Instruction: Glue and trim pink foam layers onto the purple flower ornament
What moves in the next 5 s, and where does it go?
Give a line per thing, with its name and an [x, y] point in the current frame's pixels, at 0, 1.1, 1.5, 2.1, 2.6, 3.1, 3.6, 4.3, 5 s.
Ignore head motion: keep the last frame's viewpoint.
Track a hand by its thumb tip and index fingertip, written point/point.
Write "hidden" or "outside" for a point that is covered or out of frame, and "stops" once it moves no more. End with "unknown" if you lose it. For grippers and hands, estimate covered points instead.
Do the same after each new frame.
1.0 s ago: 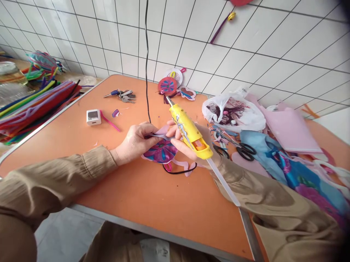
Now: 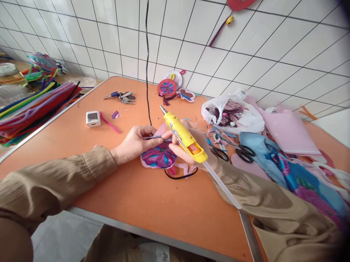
yellow hot glue gun: [183, 137] [181, 145] [181, 146] [180, 151] [179, 151] [181, 150] [179, 150] [188, 125] [165, 131]
left hand: [167, 143]/[160, 142] [164, 142]/[160, 141] [162, 138]/[156, 141] [160, 136]/[157, 139] [161, 137]/[159, 140] [161, 138]/[160, 139] [161, 138]/[159, 140] [163, 140]/[161, 138] [164, 146]/[167, 137]
right hand: [171, 144]/[175, 144] [169, 152]/[172, 151] [169, 153]/[173, 151] [171, 161]/[181, 160] [169, 160]/[182, 160] [171, 157]/[183, 159] [170, 158]/[182, 160] [173, 139]/[182, 135] [164, 138]/[174, 138]

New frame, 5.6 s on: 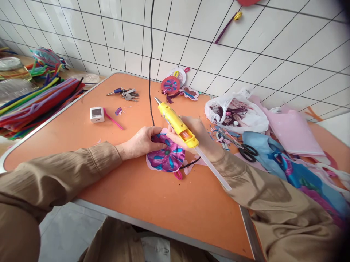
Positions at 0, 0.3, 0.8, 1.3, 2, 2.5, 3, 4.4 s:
yellow hot glue gun: [177, 124] [179, 124] [180, 125] [182, 125] [183, 124] [183, 125] [184, 125] [204, 112]
purple flower ornament with pink foam backing: [166, 153] [166, 153] [165, 153] [165, 154] [166, 153] [165, 155] [164, 155] [165, 144]
left hand: [168, 148]/[168, 141] [168, 148]/[167, 141] [172, 141]/[164, 143] [170, 139]/[158, 144] [171, 137]/[159, 143] [169, 139]/[154, 143] [170, 139]/[160, 144] [168, 139]/[160, 140]
right hand: [170, 134]/[175, 134] [172, 138]/[175, 132] [174, 140]/[181, 137] [171, 139]/[180, 138] [173, 137]/[179, 137] [171, 139]/[180, 139] [172, 139]/[180, 138] [183, 124]/[194, 130]

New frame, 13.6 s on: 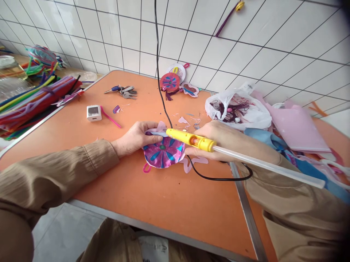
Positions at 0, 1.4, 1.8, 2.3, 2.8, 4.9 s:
yellow hot glue gun: [190, 139] [198, 118] [187, 122] [183, 131] [183, 131] [196, 113]
purple flower ornament with pink foam backing: [163, 148] [164, 149] [164, 149] [163, 155] [163, 157] [164, 144]
left hand: [166, 139]/[165, 133] [168, 143]/[164, 138] [169, 141]/[167, 135] [171, 139]/[163, 143] [169, 136]/[158, 144] [168, 143]/[163, 143]
right hand: [183, 151]/[208, 154] [181, 136]/[196, 134] [179, 136]/[186, 135] [178, 144]/[183, 141] [178, 144]/[182, 141] [177, 129]/[187, 128]

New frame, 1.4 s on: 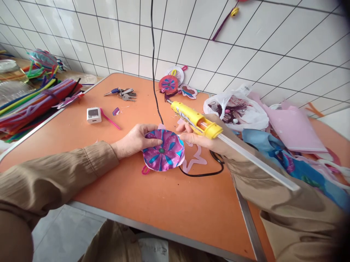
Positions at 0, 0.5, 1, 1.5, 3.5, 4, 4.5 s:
yellow hot glue gun: [195, 120] [185, 123] [181, 132] [181, 132] [194, 115] [186, 123] [180, 130]
purple flower ornament with pink foam backing: [163, 151] [163, 150] [162, 156] [162, 158] [163, 146] stops
left hand: [166, 144]/[163, 139] [167, 143]/[166, 136] [169, 140]/[162, 144] [167, 137]/[157, 145] [166, 144]/[162, 144] [167, 146]/[161, 148] [168, 146]/[160, 147]
right hand: [180, 137]/[194, 136] [177, 137]/[184, 136] [176, 145]/[182, 142] [176, 145]/[180, 142] [175, 131]/[185, 130] unknown

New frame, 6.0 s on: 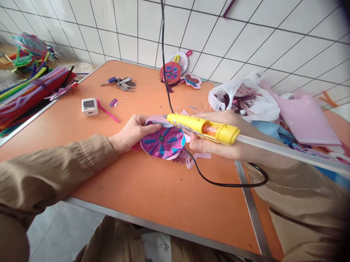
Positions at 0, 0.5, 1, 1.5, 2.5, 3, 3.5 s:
yellow hot glue gun: [201, 128] [197, 133] [192, 137] [189, 140] [205, 133] [231, 109] [224, 101]
left hand: [165, 128]/[162, 132] [167, 129]/[166, 130] [168, 127]/[169, 128] [166, 127]/[168, 130] [167, 129]/[166, 132] [166, 127]/[162, 133] [165, 127]/[160, 133]

